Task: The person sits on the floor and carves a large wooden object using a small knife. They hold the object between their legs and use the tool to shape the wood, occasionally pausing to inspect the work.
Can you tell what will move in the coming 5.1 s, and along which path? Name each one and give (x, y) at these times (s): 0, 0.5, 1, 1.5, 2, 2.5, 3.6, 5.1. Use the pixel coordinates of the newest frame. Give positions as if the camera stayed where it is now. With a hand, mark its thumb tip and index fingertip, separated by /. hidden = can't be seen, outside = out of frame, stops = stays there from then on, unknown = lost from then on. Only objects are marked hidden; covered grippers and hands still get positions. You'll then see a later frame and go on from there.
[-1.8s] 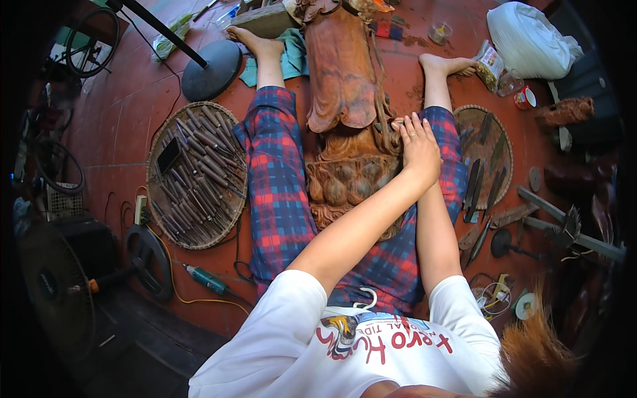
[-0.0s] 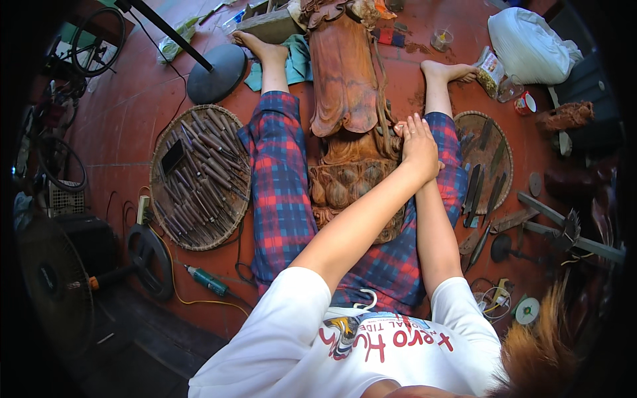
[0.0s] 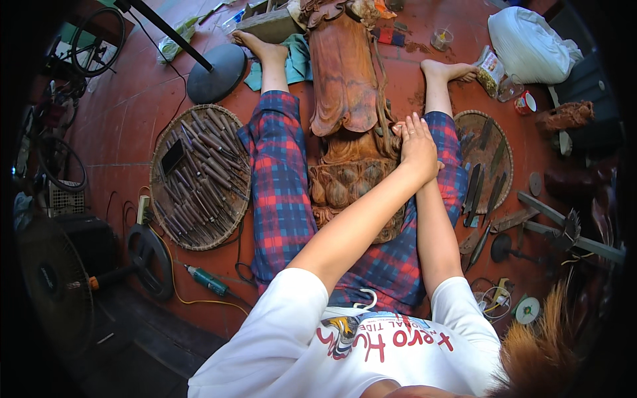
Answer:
short flat steel scraper blade: hidden (427, 134) (447, 161) (442, 159) (402, 162) (502, 199) hidden hidden
long flat steel knife with greenish grip: hidden hidden hidden hidden hidden hidden (461, 164) (440, 195)
right hand: (446, 137)/(422, 113) (425, 127)/(419, 121) (465, 162)/(450, 149) (447, 157)/(450, 155) (399, 160)/(398, 154) (503, 195)/(501, 194) (445, 162)/(447, 162) (425, 184)/(431, 180)

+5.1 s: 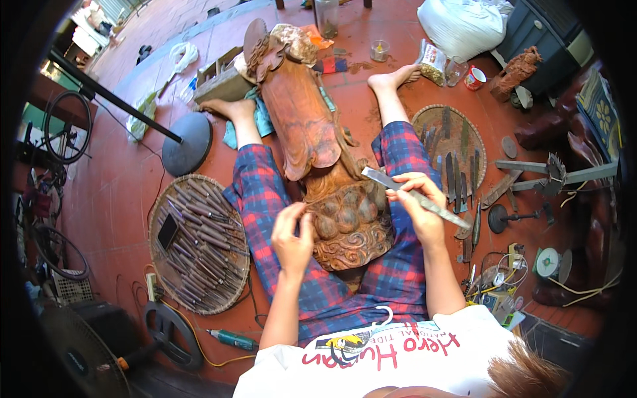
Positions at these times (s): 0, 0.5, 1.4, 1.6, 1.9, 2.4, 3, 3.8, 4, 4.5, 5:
long flat steel knife with greenish grip: (415, 197) (358, 251) (427, 205) (464, 156) (418, 152) (410, 149) hidden hidden hidden hidden hidden
small dark carving blade: hidden hidden hidden hidden hidden (438, 166) (434, 188) (344, 186) (344, 183) stops
left hand: (307, 216)/(301, 204) (326, 209)/(328, 204) (333, 204)/(331, 192) (260, 191)/(240, 174) (267, 199)/(249, 184) (268, 202)/(250, 188) (285, 197)/(247, 176) (282, 189)/(255, 178) stops
right hand: (397, 193)/(402, 188) (327, 248)/(330, 235) (422, 203)/(420, 204) (466, 154)/(461, 147) (419, 155)/(419, 149) (425, 174)/(427, 172) (421, 182)/(421, 180) (337, 187)/(350, 185) (333, 178)/(345, 177) (334, 177)/(348, 181) (334, 173)/(347, 176)

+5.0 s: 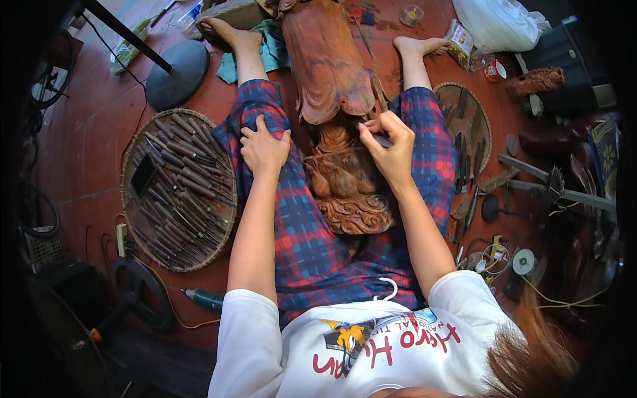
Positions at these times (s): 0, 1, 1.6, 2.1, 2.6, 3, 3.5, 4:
small dark carving blade: (375, 135) (370, 141) (365, 146) (371, 135) (362, 146) (368, 137) (366, 138) (361, 150)
right hand: (364, 125)/(379, 132) (361, 144)/(364, 135) (357, 145)/(358, 136) (362, 138)/(365, 129) (354, 147)/(356, 137) (359, 138)/(360, 128) (361, 139)/(362, 127) (357, 147)/(357, 135)

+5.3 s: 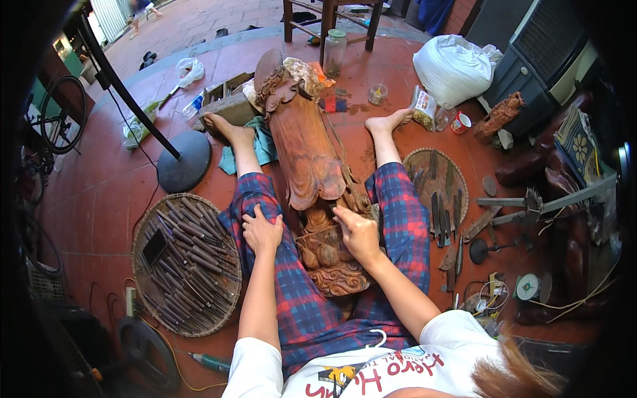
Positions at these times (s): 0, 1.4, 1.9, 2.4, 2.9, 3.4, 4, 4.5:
small dark carving blade: (339, 216) (338, 219) (334, 223) (334, 226) (338, 218) (339, 219) (346, 215) (359, 245)
left hand: (278, 217)/(254, 206) (276, 217)/(252, 206) (277, 218)/(253, 206) (277, 217)/(251, 205) (276, 216)/(252, 205) (276, 216)/(252, 206) (275, 217)/(251, 206) (346, 251)/(343, 218)
right hand: (335, 220)/(334, 212) (334, 223)/(334, 213) (334, 225)/(334, 215) (329, 226)/(332, 216) (331, 222)/(333, 211) (333, 222)/(334, 212) (336, 216)/(336, 205) (357, 235)/(359, 235)

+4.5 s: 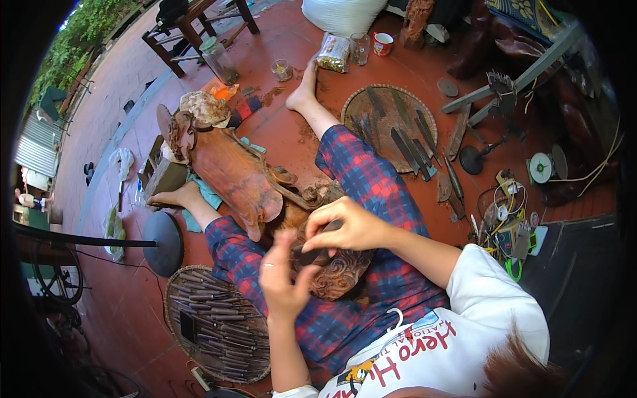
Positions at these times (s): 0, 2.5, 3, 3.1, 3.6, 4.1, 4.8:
clear zip bag of dried herbs: (333, 53) (549, 235) (550, 230) (542, 225) (438, 249) (381, 292) (378, 327)
small dark carving blade: (317, 255) hidden hidden hidden hidden (354, 303) (365, 303)
left hand: (312, 262)/(288, 235) (204, 258)/(209, 261) (235, 239)/(239, 238) (255, 246)/(261, 241) (392, 274)/(401, 256) (358, 308)/(366, 301) (369, 316)/(364, 310)
right hand: (308, 247)/(312, 244) (575, 248)/(570, 252) (576, 240)/(571, 245) (568, 230)/(565, 234) (494, 209)/(484, 197) (444, 217)/(414, 185) (397, 261)/(384, 235)

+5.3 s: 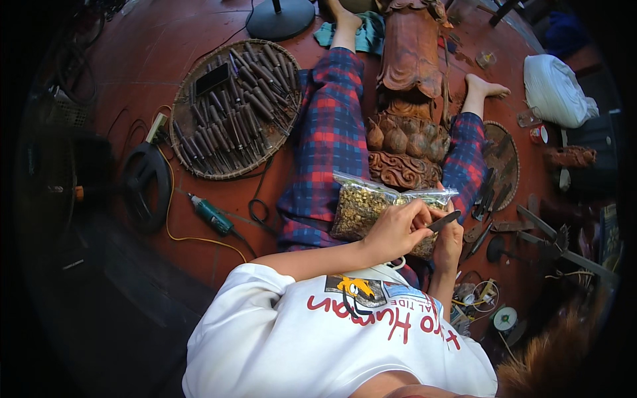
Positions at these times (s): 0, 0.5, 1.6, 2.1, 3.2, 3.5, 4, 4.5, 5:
clear zip bag of dried herbs: (383, 212) (395, 214) (148, 192) stops
small dark carving blade: (438, 225) (432, 227) (468, 165) (488, 186) (458, 147) (445, 130) (441, 117) (444, 117) (437, 123)
left hand: (429, 231)/(426, 219) (352, 226)/(340, 190) (172, 194)/(153, 193) (180, 182)/(166, 180) (348, 94)/(327, 75) stops
right hand: (455, 221)/(429, 209) (452, 209)/(428, 209) (481, 157)/(465, 161) (500, 172)/(487, 172) (450, 138)/(450, 131) (441, 122)/(448, 133) (435, 112)/(445, 120) (435, 112)/(446, 121) (431, 115)/(436, 119)

